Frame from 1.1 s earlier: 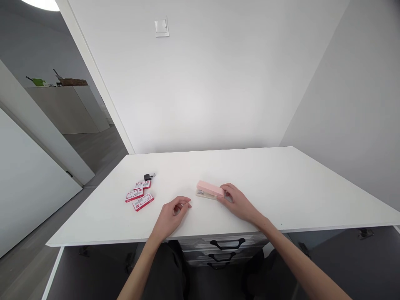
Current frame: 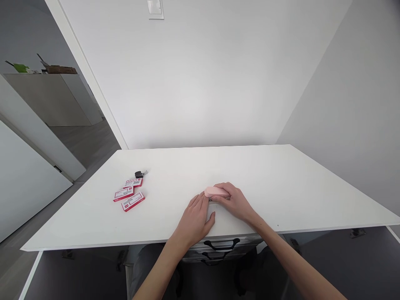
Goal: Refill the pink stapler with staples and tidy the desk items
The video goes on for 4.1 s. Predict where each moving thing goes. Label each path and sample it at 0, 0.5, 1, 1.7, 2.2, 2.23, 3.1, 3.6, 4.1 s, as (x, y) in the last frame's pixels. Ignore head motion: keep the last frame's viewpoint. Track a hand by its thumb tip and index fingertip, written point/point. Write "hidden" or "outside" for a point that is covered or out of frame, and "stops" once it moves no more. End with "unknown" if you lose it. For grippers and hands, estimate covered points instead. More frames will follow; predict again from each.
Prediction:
pink stapler: (216, 193) (218, 192) (222, 192) (230, 195) (232, 195) stops
right hand: (213, 196)/(212, 191) (215, 194)/(214, 189) (222, 187)/(219, 186) (237, 179)/(233, 178) (243, 179)/(241, 178) (244, 179)/(242, 177) (257, 181)/(252, 180) (261, 183)/(260, 180) (273, 194)/(274, 192)

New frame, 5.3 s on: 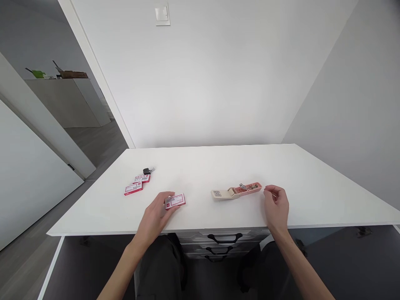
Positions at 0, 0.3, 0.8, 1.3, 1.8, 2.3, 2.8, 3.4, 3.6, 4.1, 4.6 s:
red and white staple box: (175, 201) (187, 204) (184, 203) (180, 198) (179, 197) (181, 201) (186, 209) (182, 208) (182, 206) stops
left hand: (176, 205)/(175, 196) (186, 210)/(185, 196) (184, 208)/(175, 199) (178, 202)/(168, 196) (176, 198)/(168, 200) (176, 203)/(169, 200) (179, 213)/(175, 200) (178, 211)/(176, 197) (185, 217)/(186, 198) (189, 216)/(188, 207) (188, 215)/(188, 206)
right hand: (265, 191)/(266, 188) (265, 191)/(265, 188) (264, 192)/(264, 189) (263, 192)/(265, 189) (262, 192)/(263, 189) (235, 203)/(234, 202) (195, 219)/(194, 207) (193, 222)/(193, 211) (191, 219)/(192, 209) (195, 217)/(192, 209) (197, 216)/(194, 210)

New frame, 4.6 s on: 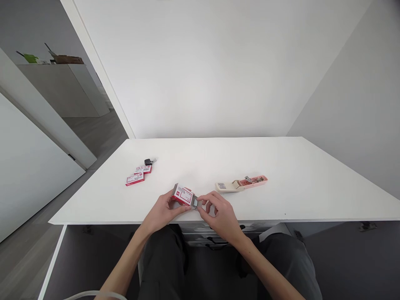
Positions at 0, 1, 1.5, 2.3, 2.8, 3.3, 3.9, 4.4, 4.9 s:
red and white staple box: (184, 195) (184, 196) (184, 196) (181, 195) (178, 191) (174, 196) (181, 203) (185, 208) (170, 192)
left hand: (191, 206)/(190, 197) (192, 206)/(190, 197) (192, 206)/(191, 195) (191, 203)/(189, 191) (187, 199)/(183, 191) (187, 206)/(182, 191) (193, 215)/(190, 201) (196, 222)/(196, 207) (185, 197)/(185, 191)
right hand: (201, 207)/(197, 202) (201, 204)/(198, 204) (199, 207)/(199, 202) (200, 204)/(200, 202) (203, 201)/(203, 198) (201, 200)/(198, 203) (198, 205)/(198, 210) (193, 211)/(197, 219) (198, 208)/(198, 216)

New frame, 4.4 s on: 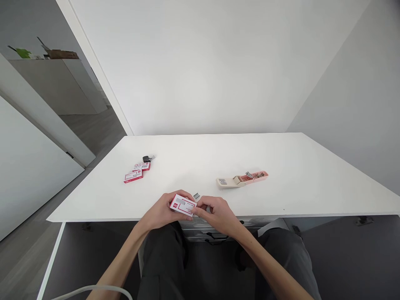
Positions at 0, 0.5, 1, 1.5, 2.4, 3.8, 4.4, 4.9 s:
red and white staple box: (183, 205) (168, 189) (140, 181) stops
silver strip of staples: (197, 196) (197, 196) (197, 196) (198, 196) (222, 196) (256, 163) (256, 161) (249, 169)
left hand: (194, 218)/(194, 204) (183, 194)/(183, 188) (151, 186)/(133, 175) (146, 186)/(136, 181) (193, 187)/(195, 183) (227, 202)/(230, 189) stops
right hand: (192, 208)/(195, 216) (196, 205)/(196, 212) (197, 206)/(197, 213) (200, 204)/(198, 202) (223, 196)/(218, 193) (260, 159)/(255, 159) (259, 157)/(255, 155) (248, 166)/(247, 168)

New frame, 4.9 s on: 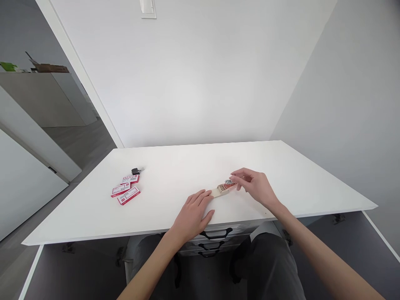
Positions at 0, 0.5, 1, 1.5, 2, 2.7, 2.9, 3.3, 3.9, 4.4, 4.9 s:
pink stapler: (227, 187) (227, 186) (227, 187) (226, 187) (229, 186) (228, 184) (227, 184) (224, 185) (220, 186) (217, 187) (212, 191)
left hand: (213, 211)/(216, 198) (213, 211)/(216, 198) (213, 212)/(216, 198) (213, 212)/(217, 199) (213, 212)/(216, 199) (212, 212)/(216, 199) (212, 212)/(216, 199) (212, 212)/(215, 199) (212, 212)/(215, 199) (212, 208)/(213, 198) (206, 203)/(203, 192)
right hand: (231, 176)/(231, 177) (232, 181)/(229, 184) (230, 180)/(229, 185) (228, 183)/(227, 187) (244, 174)/(244, 164) (236, 169)/(240, 176) (233, 170)/(237, 176) (227, 172)/(236, 178) (217, 178)/(224, 182) (213, 182)/(218, 183) (209, 191)/(213, 187)

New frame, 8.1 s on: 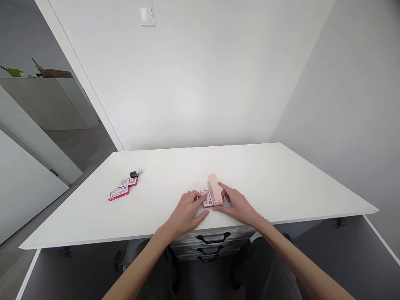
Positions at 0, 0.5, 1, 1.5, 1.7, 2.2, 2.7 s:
red and white staple box: (119, 193) (119, 193) (122, 193) (176, 195) (203, 195) (207, 196) (207, 196)
left hand: (207, 212)/(211, 195) (164, 194)/(164, 181) (129, 196)/(120, 190) (178, 202)/(172, 185) (202, 204)/(199, 183) (197, 201)/(194, 181) (143, 180)/(123, 174)
right hand: (214, 207)/(215, 184) (217, 204)/(221, 180) (221, 197)/(222, 180) (221, 196)/(222, 180) (221, 195)/(222, 179) (221, 196)/(221, 180) (219, 199)/(218, 183)

